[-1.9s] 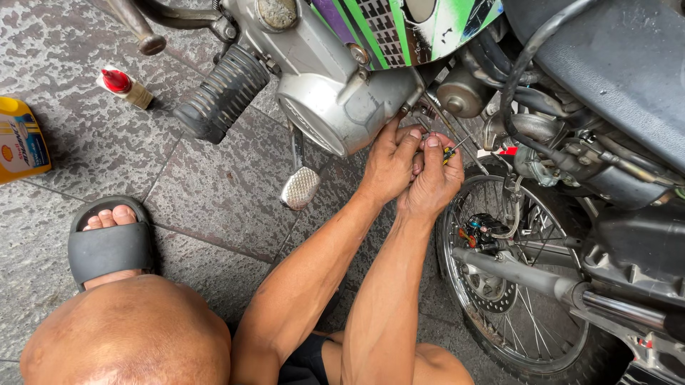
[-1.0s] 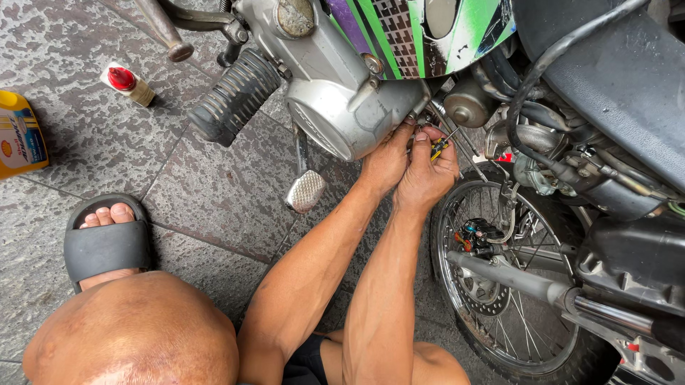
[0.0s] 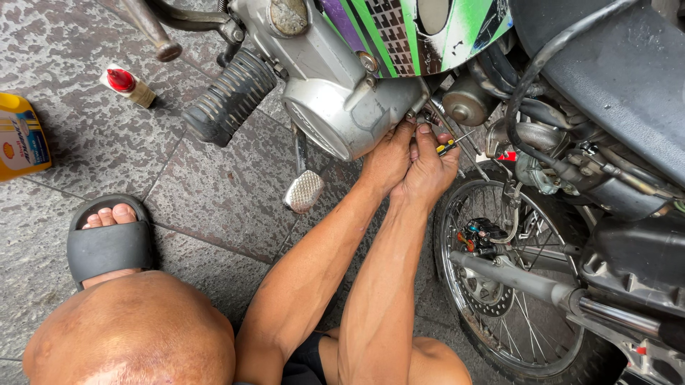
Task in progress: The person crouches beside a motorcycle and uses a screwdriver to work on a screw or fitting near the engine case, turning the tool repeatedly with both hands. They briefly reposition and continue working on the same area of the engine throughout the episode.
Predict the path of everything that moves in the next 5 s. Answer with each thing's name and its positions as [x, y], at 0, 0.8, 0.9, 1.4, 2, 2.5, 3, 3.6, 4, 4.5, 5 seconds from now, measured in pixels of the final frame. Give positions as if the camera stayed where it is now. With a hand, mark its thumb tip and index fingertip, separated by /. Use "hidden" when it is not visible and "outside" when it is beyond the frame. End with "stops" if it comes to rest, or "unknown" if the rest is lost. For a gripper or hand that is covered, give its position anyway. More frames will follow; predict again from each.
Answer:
small yellow-and-black screwdriver: [446, 145] [448, 143] [449, 143] [429, 166] [423, 151] [422, 140] [421, 134] [418, 135] [422, 133] stops
left hand: [412, 118]/[422, 130] [416, 121]/[424, 123] [416, 121]/[424, 126] [419, 120]/[429, 132] [417, 120]/[430, 129] [421, 123]/[430, 123] [418, 124]/[426, 120] [414, 120]/[420, 119] [417, 125]/[424, 121] [429, 131]/[435, 120] [424, 127]/[430, 123]
right hand: [423, 126]/[437, 138] [427, 122]/[440, 139] [428, 121]/[441, 139] [446, 147]/[436, 147] [424, 154]/[415, 146] [424, 144]/[412, 137] [423, 139]/[418, 126] [420, 140]/[414, 129] [423, 140]/[418, 129] [430, 140]/[423, 131] [424, 141]/[424, 131]

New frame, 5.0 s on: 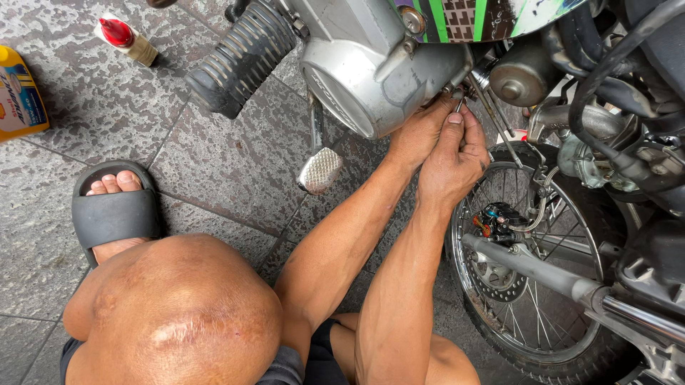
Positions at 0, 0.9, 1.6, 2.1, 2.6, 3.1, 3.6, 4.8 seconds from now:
left hand: [455, 100]/[461, 95] [446, 99]/[458, 99] [446, 100]/[455, 93] [445, 99]/[455, 95] [439, 95]/[451, 98] [443, 95]/[453, 98] [445, 96]/[455, 96] [454, 95]/[462, 97]

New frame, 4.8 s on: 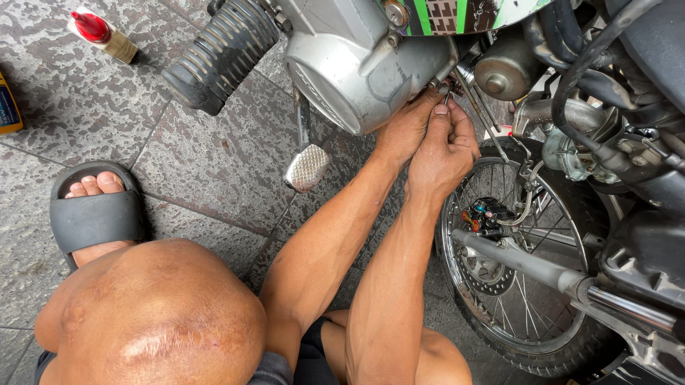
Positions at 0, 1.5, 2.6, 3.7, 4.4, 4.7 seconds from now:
small yellow-and-black screwdriver: [444, 102] [447, 101] [443, 108] [450, 140] [458, 145] [456, 149]
left hand: [437, 91]/[446, 93] [440, 90]/[445, 94] [437, 86]/[447, 90] [421, 77]/[423, 77] [430, 78]/[431, 72] [435, 77]/[436, 76]
right hand: [443, 107]/[442, 97] [447, 106]/[446, 96] [444, 112]/[436, 100] [470, 127]/[434, 93] [484, 130]/[445, 88] [492, 124]/[451, 88]

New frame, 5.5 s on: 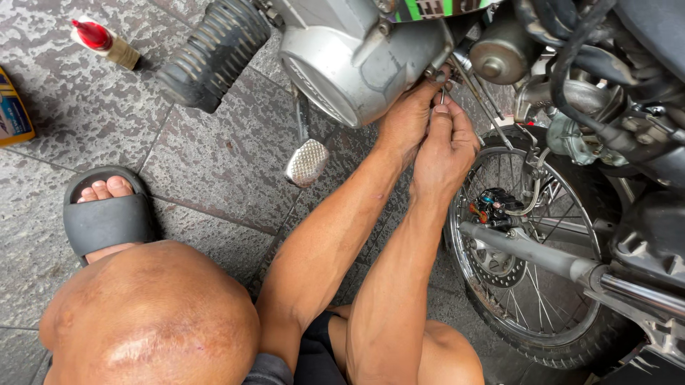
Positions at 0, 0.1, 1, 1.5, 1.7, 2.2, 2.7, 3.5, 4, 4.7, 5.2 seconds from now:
small yellow-and-black screwdriver: [442, 101] [446, 97] [446, 88] [447, 86] [450, 86] [452, 87] [430, 130] [443, 124] [442, 107] [449, 85] [450, 86]
left hand: [441, 77]/[449, 75] [442, 77]/[450, 74] [435, 79]/[446, 79] [437, 76]/[446, 77] [443, 75]/[450, 74] [451, 80]/[452, 81] [437, 77]/[446, 82] [451, 79]/[457, 89] [445, 78]/[452, 84] stops
right hand: [444, 105]/[438, 94] [445, 103]/[437, 92] [445, 91]/[436, 83] [446, 93]/[438, 86] [449, 89]/[440, 82] [452, 96]/[445, 83] [440, 107]/[438, 93] [454, 104]/[445, 98] [452, 96]/[445, 86] [452, 92]/[445, 78] [453, 93]/[452, 79]

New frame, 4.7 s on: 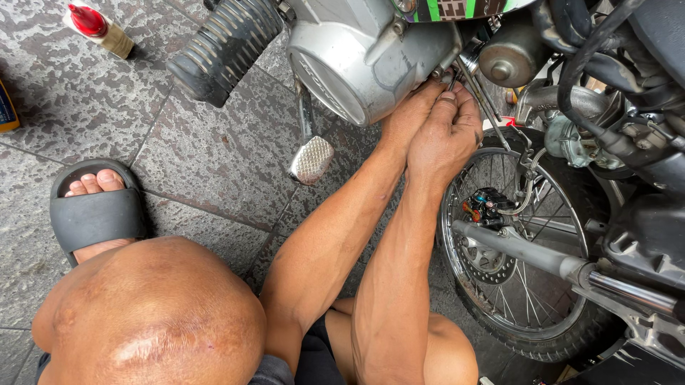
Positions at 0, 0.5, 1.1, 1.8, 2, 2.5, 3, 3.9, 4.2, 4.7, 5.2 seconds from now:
small yellow-and-black screwdriver: [449, 88] [451, 88] [450, 98] [444, 100] [442, 92] [437, 90] [436, 90] [442, 101] [439, 103] [441, 103] [450, 102]
left hand: [442, 80]/[450, 82] [443, 81]/[452, 85] [448, 79]/[455, 84] [441, 89]/[447, 77] [439, 88]/[445, 80] [431, 70]/[437, 64] [431, 70]/[436, 67] [419, 64]/[424, 62] [414, 67]/[422, 57] [417, 70]/[424, 59] [425, 77]/[432, 75]
right hand: [452, 95]/[446, 81] [453, 95]/[453, 82] [453, 104]/[445, 92] [445, 110]/[440, 96] [442, 99]/[443, 84] [435, 96]/[438, 79] [435, 98]/[438, 83] [431, 76]/[427, 78] [429, 78]/[422, 73] [434, 76]/[424, 75] [441, 78]/[432, 78]

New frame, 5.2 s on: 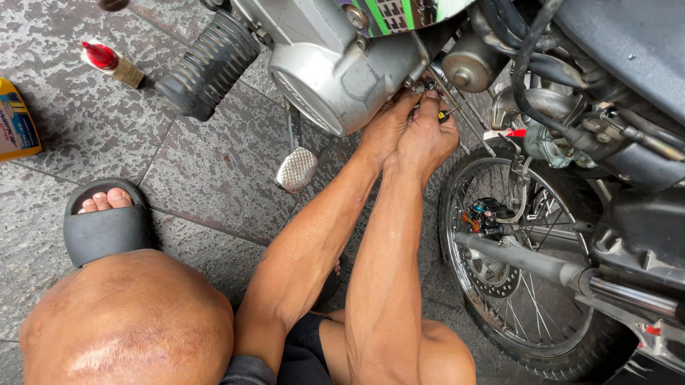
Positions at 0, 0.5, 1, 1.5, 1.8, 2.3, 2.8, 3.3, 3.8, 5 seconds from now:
small yellow-and-black screwdriver: [442, 114] [447, 115] [447, 125] [428, 114] [436, 105] [441, 108] [441, 112] hidden hidden hidden
left hand: [417, 92]/[424, 90] [420, 91]/[428, 89] [423, 92]/[432, 95] [423, 85]/[430, 95] [429, 85]/[439, 92] [437, 99]/[447, 105] [448, 105]/[463, 102] [449, 115]/[458, 104] [448, 123]/[457, 120] [437, 124]/[446, 116]
right hand: [431, 92]/[422, 93] [435, 92]/[426, 93] [435, 102]/[428, 108] [428, 117]/[422, 116] [436, 111]/[432, 101] [440, 115]/[440, 104] [442, 119]/[437, 108] [441, 116]/[431, 108] [437, 123]/[425, 116] [427, 129]/[423, 117]

